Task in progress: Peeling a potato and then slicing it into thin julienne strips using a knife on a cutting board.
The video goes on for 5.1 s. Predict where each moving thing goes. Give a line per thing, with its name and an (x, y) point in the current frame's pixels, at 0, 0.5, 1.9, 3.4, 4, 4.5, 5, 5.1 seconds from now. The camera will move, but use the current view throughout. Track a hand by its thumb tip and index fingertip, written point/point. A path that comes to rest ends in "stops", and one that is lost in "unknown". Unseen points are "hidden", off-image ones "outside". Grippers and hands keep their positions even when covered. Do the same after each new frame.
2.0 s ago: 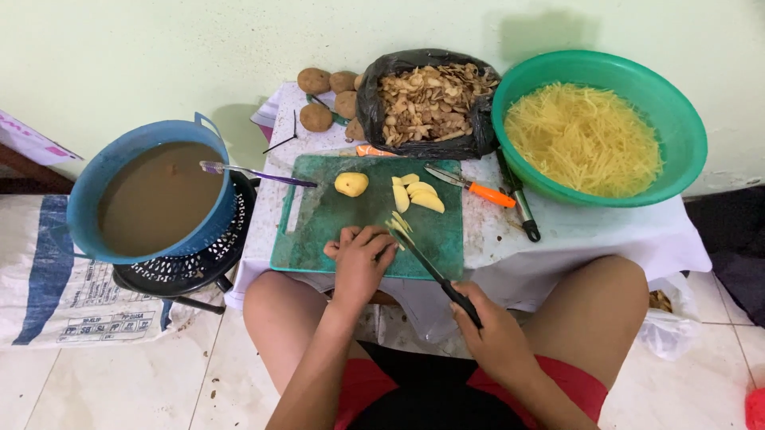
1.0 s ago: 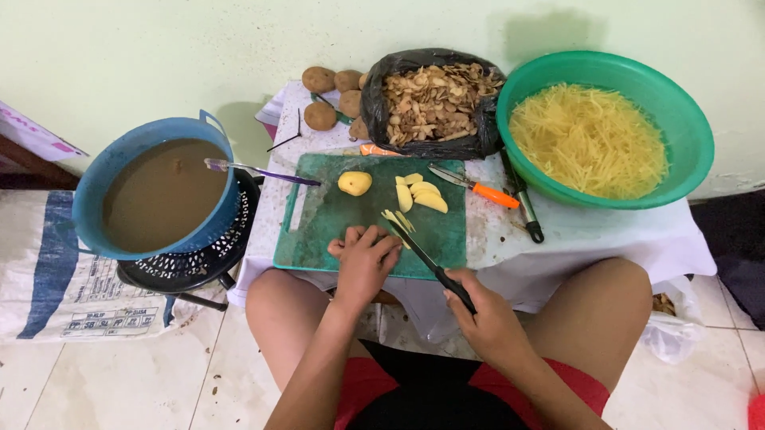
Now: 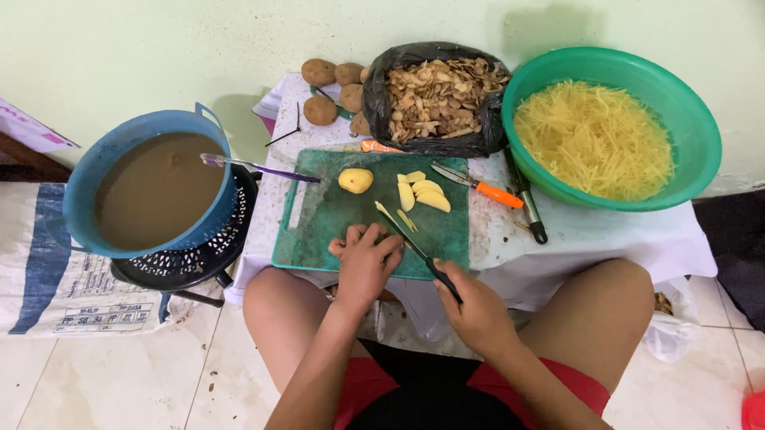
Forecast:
black-handled kitchen knife: (423, 256) (447, 275) (486, 278) (478, 265) (497, 239) (491, 232) (495, 224) (491, 230)
bunch of thin potato strips: (400, 221) (400, 221) (400, 221) (414, 231) (426, 218) (425, 223) stops
left hand: (400, 248)/(401, 245) (401, 248)/(400, 243) (402, 255)/(402, 236) (393, 242)/(388, 232) (399, 246)/(389, 235) (400, 249)/(390, 230) stops
right hand: (438, 289)/(437, 266) (467, 309)/(463, 294) (520, 313)/(507, 289) (508, 268)/(492, 263) (528, 249)/(516, 235) (518, 237)/(502, 227) (522, 223)/(514, 225) (519, 227)/(510, 227)

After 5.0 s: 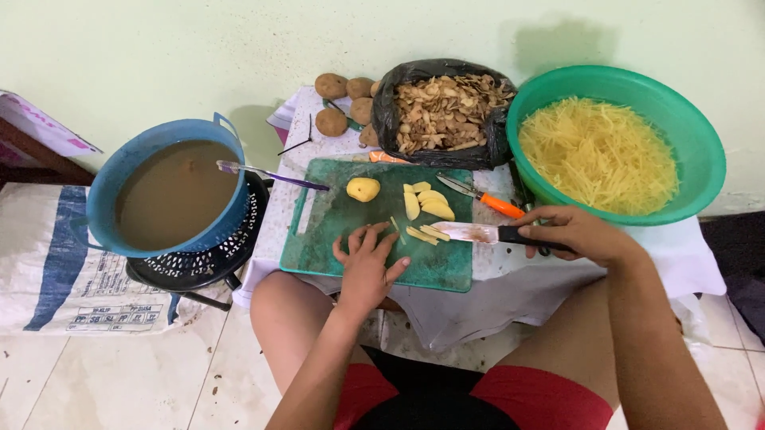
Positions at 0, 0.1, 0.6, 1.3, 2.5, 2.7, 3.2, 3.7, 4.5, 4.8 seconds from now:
black-handled kitchen knife: (495, 234) (492, 240) (487, 259) (476, 249) (594, 196) (634, 198) (487, 229) (486, 247) (447, 275) (441, 273)
potato slice cut into matchsticks: (411, 205) (411, 205) (411, 205) (411, 205) (411, 205) (411, 205) (411, 205) (410, 204) (414, 249) (413, 248)
left hand: (408, 259)/(396, 237) (408, 258)/(396, 236) (413, 261)/(404, 241) (409, 258)/(398, 240) (398, 258)/(392, 232) (401, 253)/(393, 234) (415, 223)/(400, 205) (399, 215)/(398, 220) (408, 260)/(403, 250) (409, 256)/(411, 245)
right hand: (522, 234)/(514, 235) (518, 237)/(510, 238) (513, 259)/(503, 259) (500, 247)/(492, 244) (619, 218)/(604, 200) (643, 219)/(634, 196) (504, 258)/(501, 235) (500, 281)/(500, 257) (460, 309)/(456, 290) (453, 302)/(448, 279)

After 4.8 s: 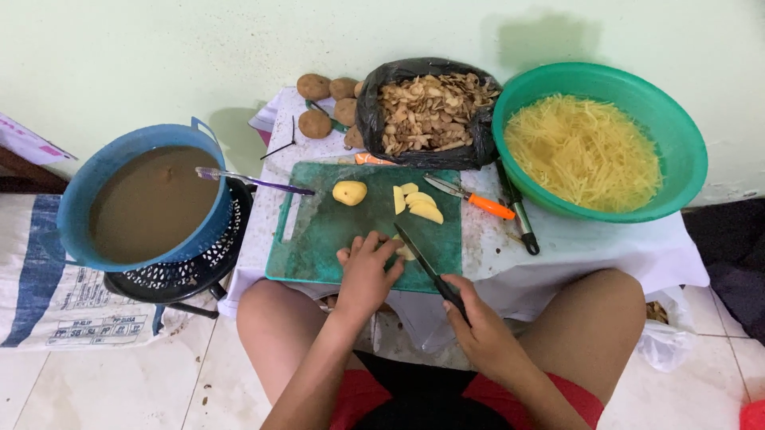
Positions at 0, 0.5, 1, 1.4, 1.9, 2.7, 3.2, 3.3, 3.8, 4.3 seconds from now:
black-handled kitchen knife: (434, 275) (434, 275) (428, 271) (451, 300) (437, 283) (439, 288) (423, 275) (424, 275) (436, 285) (431, 286)
right hand: (447, 304)/(441, 280) (447, 307)/(441, 280) (439, 299)/(435, 272) (468, 334)/(461, 304) (451, 312)/(445, 285) (454, 321)/(449, 293) (435, 306)/(431, 280) (437, 310)/(433, 283) (450, 320)/(446, 292) (444, 318)/(437, 294)

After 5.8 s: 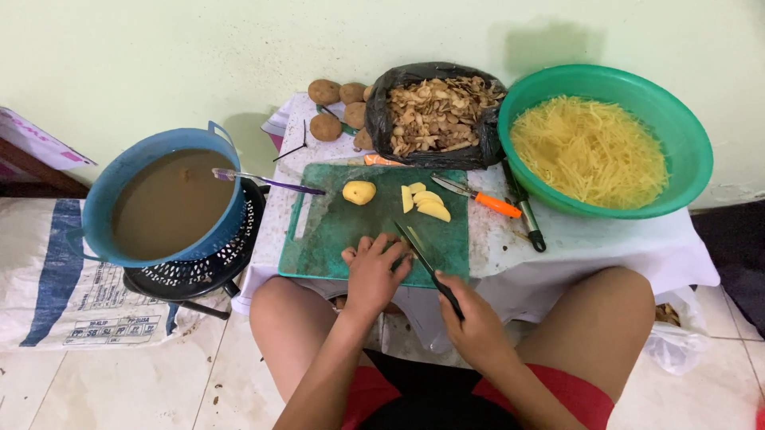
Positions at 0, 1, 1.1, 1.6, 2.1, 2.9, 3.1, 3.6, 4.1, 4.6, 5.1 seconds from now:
black-handled kitchen knife: (430, 271) (446, 293) (443, 283) (437, 278) (440, 287) (440, 286) (430, 273) (449, 292) (436, 284) (443, 301) (436, 284)
right hand: (441, 302)/(438, 275) (458, 323)/(452, 296) (456, 316)/(450, 290) (449, 309)/(443, 285) (451, 318)/(446, 290) (452, 316)/(446, 292) (442, 305)/(438, 281) (464, 326)/(457, 300) (448, 314)/(443, 287) (455, 331)/(450, 304) (448, 315)/(442, 294)

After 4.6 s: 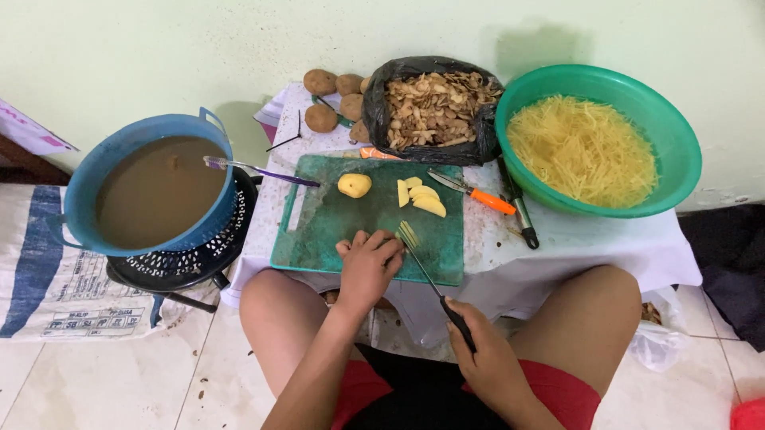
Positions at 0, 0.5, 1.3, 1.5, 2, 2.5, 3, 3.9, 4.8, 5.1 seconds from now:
black-handled kitchen knife: (439, 296) (432, 279) (443, 297) (440, 286) (433, 285) (438, 289) (475, 279) (463, 281) (525, 230) (582, 190)
potato slice cut into matchsticks: (408, 235) (408, 235) (408, 235) (408, 235) (408, 235) (408, 235) (408, 235) (413, 235) (479, 172) hidden
left hand: (399, 251)/(404, 248) (400, 252)/(402, 248) (401, 255)/(404, 248) (399, 254)/(404, 250) (400, 253)/(402, 250) (401, 253)/(404, 249) (401, 253)/(409, 243) (403, 253)/(399, 234) stops
right hand: (450, 327)/(446, 300) (444, 311)/(438, 290) (456, 332)/(451, 305) (453, 321)/(448, 293) (446, 321)/(441, 293) (450, 323)/(447, 294) (494, 305)/(487, 285) (481, 297)/(470, 284) (542, 256)/(539, 237) (590, 214)/(585, 195)

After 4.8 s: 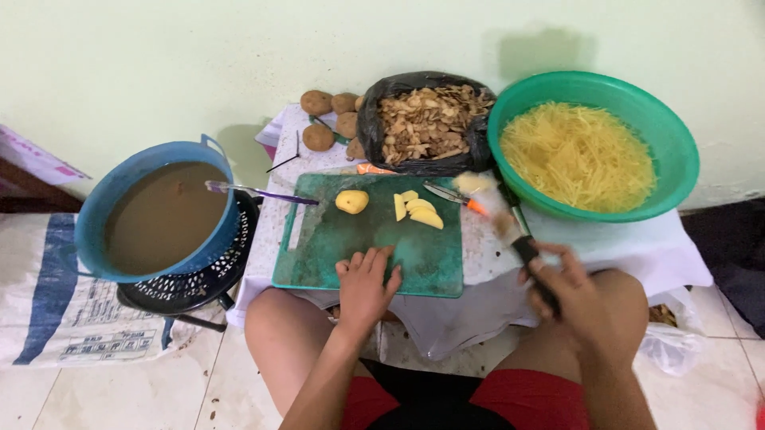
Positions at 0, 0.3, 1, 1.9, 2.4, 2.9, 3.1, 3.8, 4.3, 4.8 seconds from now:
black-handled kitchen knife: (519, 239) (573, 197) (594, 193) (459, 269) (450, 282) (442, 278) (444, 281) (445, 285) (434, 276) (457, 304)
straight-edged potato slice: (399, 208) (399, 208) (399, 208) (405, 232) (414, 260) stops
left hand: (398, 266)/(392, 248) (398, 266)/(391, 248) (397, 246)/(389, 230) (404, 237)/(393, 226) (409, 272)/(406, 260) (414, 267)/(414, 255) stops
right hand: (536, 264)/(534, 245) (582, 220)/(576, 201) (604, 215)/(603, 194) (481, 298)/(479, 270) (465, 313)/(459, 284) (456, 303)/(449, 287) (458, 307)/(451, 290) (458, 312)/(452, 295) (446, 307)/(443, 283) (471, 331)/(463, 315)

